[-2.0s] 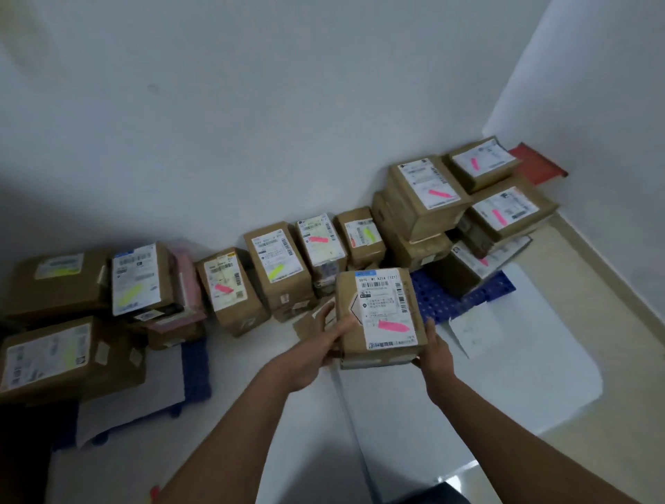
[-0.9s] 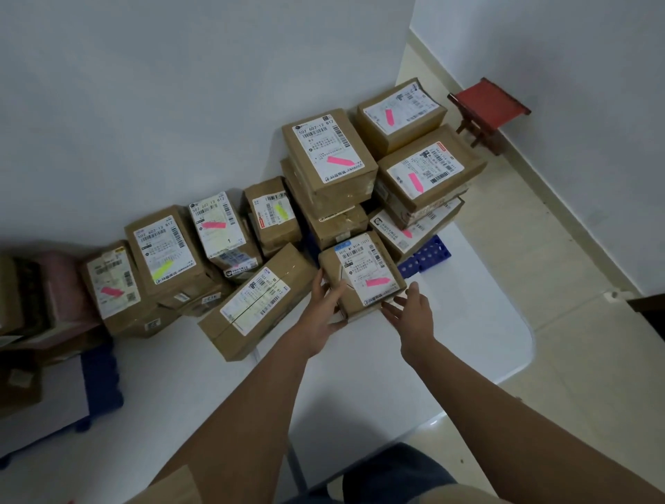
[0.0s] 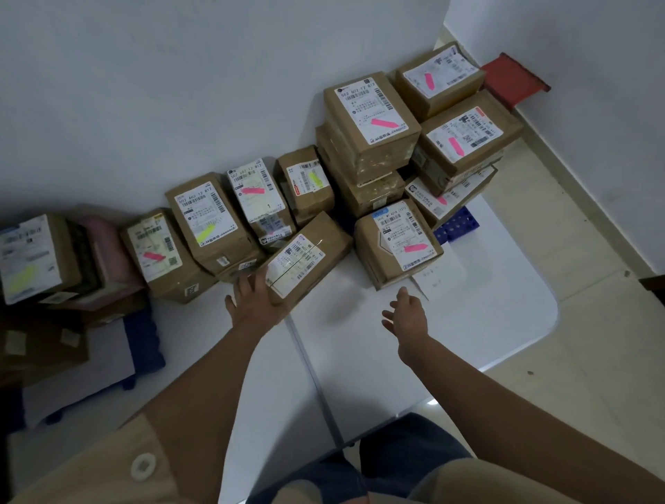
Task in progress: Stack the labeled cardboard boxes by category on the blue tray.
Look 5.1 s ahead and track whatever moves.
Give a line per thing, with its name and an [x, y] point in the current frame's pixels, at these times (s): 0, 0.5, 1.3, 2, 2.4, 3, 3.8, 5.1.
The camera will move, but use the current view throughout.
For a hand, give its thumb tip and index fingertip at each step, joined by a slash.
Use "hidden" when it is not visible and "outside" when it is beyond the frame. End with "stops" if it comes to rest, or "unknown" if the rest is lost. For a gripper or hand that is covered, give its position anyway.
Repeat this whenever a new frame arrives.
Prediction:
long cardboard box with seam across its label: [301, 262] [297, 290] [283, 314] [281, 317] [279, 318] [277, 318] [273, 318] [241, 324]
small yellow sticky tag: hidden hidden [264, 268] [264, 268] hidden hidden [262, 274] [227, 300]
left hand: [288, 304]/[262, 269] [279, 333]/[246, 303] [246, 359]/[227, 306] [217, 345]/[216, 290] [215, 346]/[215, 292] [216, 346]/[217, 291] [217, 346]/[217, 291] [228, 299]/[231, 298]
right hand: [404, 289]/[397, 296] [354, 293]/[351, 301] [297, 284]/[291, 281] [279, 267]/[274, 255] [273, 263]/[271, 256] [272, 266]/[268, 260] [268, 273]/[271, 271] [243, 298]/[242, 296]

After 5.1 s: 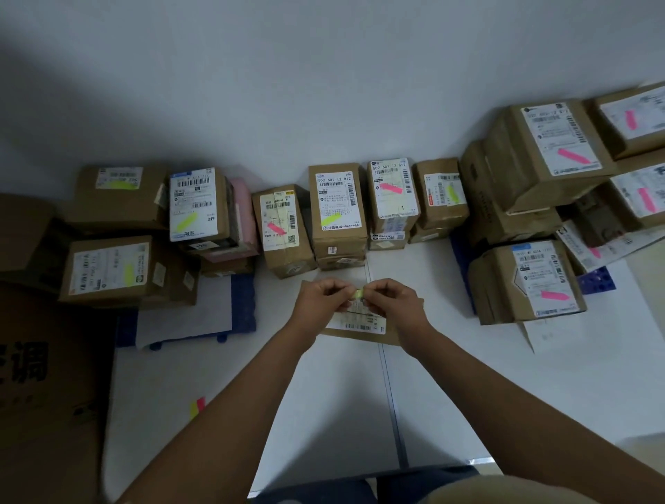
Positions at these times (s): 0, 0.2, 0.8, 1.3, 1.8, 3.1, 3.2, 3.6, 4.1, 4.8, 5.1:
long cardboard box with seam across its label: [359, 320] [359, 320] [363, 317] [366, 322] [366, 323] [347, 330] [324, 329] [219, 323] [177, 327] [150, 334] [150, 334]
small yellow sticky tag: [357, 294] [355, 296] [347, 306] [341, 314] [341, 317] [315, 327] [291, 328] [187, 331] [154, 324] [125, 329] [125, 329]
left hand: [352, 291]/[354, 291] [349, 292]/[350, 292] [321, 336]/[319, 284] [328, 350]/[320, 298] [329, 349]/[320, 297] [306, 366]/[295, 306] [284, 370]/[270, 309] [185, 375]/[157, 322] [149, 359]/[98, 339] [182, 359]/[189, 354] [254, 338]/[257, 337]
right hand: [366, 295]/[366, 293] [361, 294]/[360, 292] [361, 302]/[361, 304] [347, 318]/[346, 320] [344, 317]/[343, 304] [399, 311]/[392, 297] [380, 307]/[374, 292] [296, 308]/[293, 293] [237, 326]/[243, 312] [233, 339]/[239, 322] [301, 321]/[303, 307]

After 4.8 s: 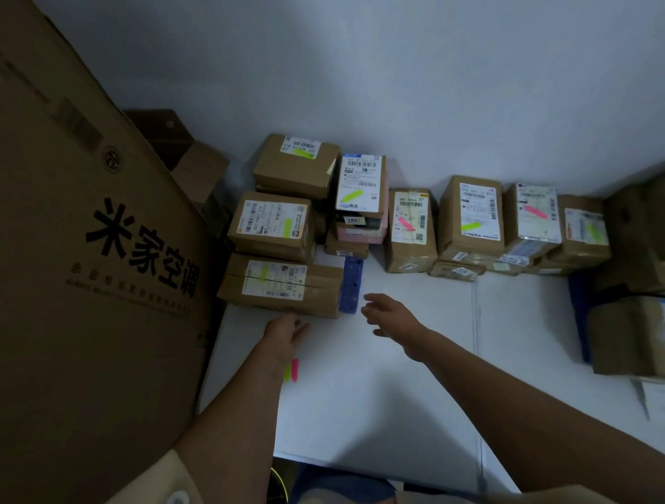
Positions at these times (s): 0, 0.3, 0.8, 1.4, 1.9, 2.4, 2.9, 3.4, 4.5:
medium cardboard box with yellow tag: [472, 217] [472, 217] [472, 217] [474, 211] [465, 204] [446, 136] [322, 133] [305, 149] [295, 135]
left hand: [301, 316]/[303, 314] [373, 316]/[371, 316] [478, 241]/[458, 220] [512, 247]/[476, 199] [492, 239]/[449, 191] [456, 192]/[425, 124] [324, 182]/[304, 127] [281, 177]/[290, 130] [312, 162]/[320, 127]
right hand: [363, 309]/[364, 297] [433, 310]/[431, 299] [557, 285]/[548, 276] [577, 257]/[566, 251] [557, 257]/[546, 250] [481, 205]/[474, 194] [405, 179]/[397, 171] [360, 169]/[364, 158] [387, 191]/[389, 184]

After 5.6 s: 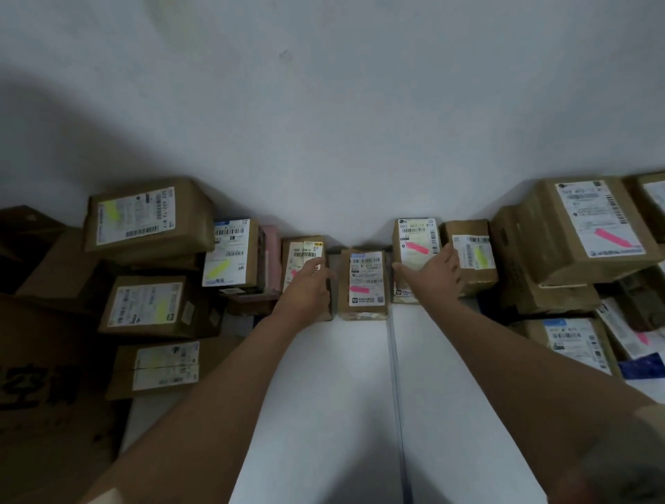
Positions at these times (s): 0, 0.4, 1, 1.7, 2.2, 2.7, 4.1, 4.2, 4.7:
taped box with full-face white label and pink tag: [418, 247] [413, 251] [482, 281] [622, 360] [604, 346] [619, 343] stops
small box with red-marked label and yellow tag: [470, 255] [470, 255] [470, 255] [470, 255] [470, 255] [470, 255] [469, 250] [470, 250] [446, 258]
left hand: [320, 292]/[333, 278] [324, 291]/[333, 280] [410, 306]/[420, 294] [548, 368]/[545, 350] [594, 360]/[583, 353] [588, 332]/[593, 337] [346, 296]/[349, 291] [352, 293]/[355, 288] [364, 297]/[368, 292]
right hand: [396, 263]/[453, 245] [391, 268]/[440, 254] [469, 317]/[526, 299] [630, 382]/outside [629, 374]/[664, 394] [659, 383]/outside [447, 278]/[488, 262] [446, 278]/[492, 266] [428, 287]/[469, 274]

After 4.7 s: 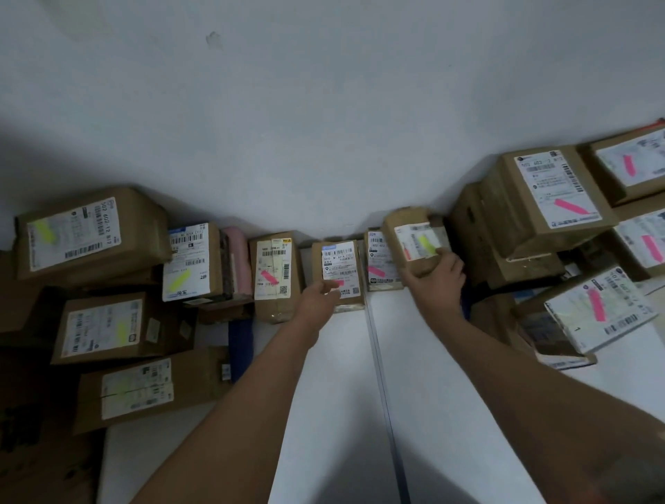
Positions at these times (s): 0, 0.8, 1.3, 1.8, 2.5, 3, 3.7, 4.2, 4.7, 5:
small box with red-marked label and yellow tag: [416, 240] [342, 325] [272, 377] [121, 347] [95, 321] stops
small taped box with yellowish label and yellow tag: [426, 258] [426, 258] [426, 258] [426, 258] [426, 258] [426, 258] [428, 245] [426, 244] [431, 269] [429, 285]
left hand: [337, 290]/[342, 284] [333, 356]/[330, 329] [243, 376]/[252, 352] [84, 383]/[111, 363] [68, 355]/[72, 352] [241, 359]/[243, 363] [343, 286]/[346, 288] [345, 274]/[347, 273] [369, 297]/[371, 297] [386, 313]/[385, 312]
right hand: [401, 272]/[439, 254] [369, 354]/[401, 324] [301, 359]/[304, 356] [133, 352]/[154, 338] [197, 330]/[201, 328] [310, 338]/[309, 339] [419, 270]/[444, 251] [406, 270]/[441, 244] [412, 293]/[447, 272] [411, 321]/[449, 291]

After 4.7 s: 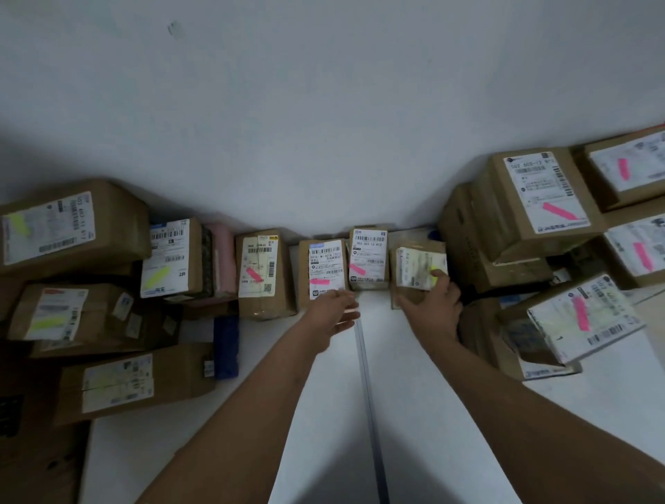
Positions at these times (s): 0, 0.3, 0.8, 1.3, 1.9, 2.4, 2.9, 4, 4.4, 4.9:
small taped box with yellowish label and yellow tag: [420, 271] [415, 289] [366, 297] [286, 320] [99, 396] [102, 386] stops
small narrow cardboard box with pink tag: [369, 258] [369, 258] [369, 258] [369, 258] [369, 258] [369, 258] [369, 258] [371, 251] [382, 268] [383, 274]
left hand: [354, 299]/[356, 299] [369, 316]/[368, 315] [365, 323]/[361, 312] [277, 353]/[280, 332] [90, 415]/[113, 404] [107, 412]/[145, 416] [236, 354]/[259, 370] [288, 274]/[302, 290] [295, 276]/[308, 293] [323, 276]/[335, 292]
right hand: [398, 296]/[435, 275] [394, 325]/[435, 295] [356, 347]/[393, 301] [346, 329]/[361, 302] [243, 355]/[257, 339] [255, 357]/[271, 340] [335, 338]/[346, 327] [352, 269]/[384, 248] [364, 286]/[395, 263] [368, 297]/[400, 273]

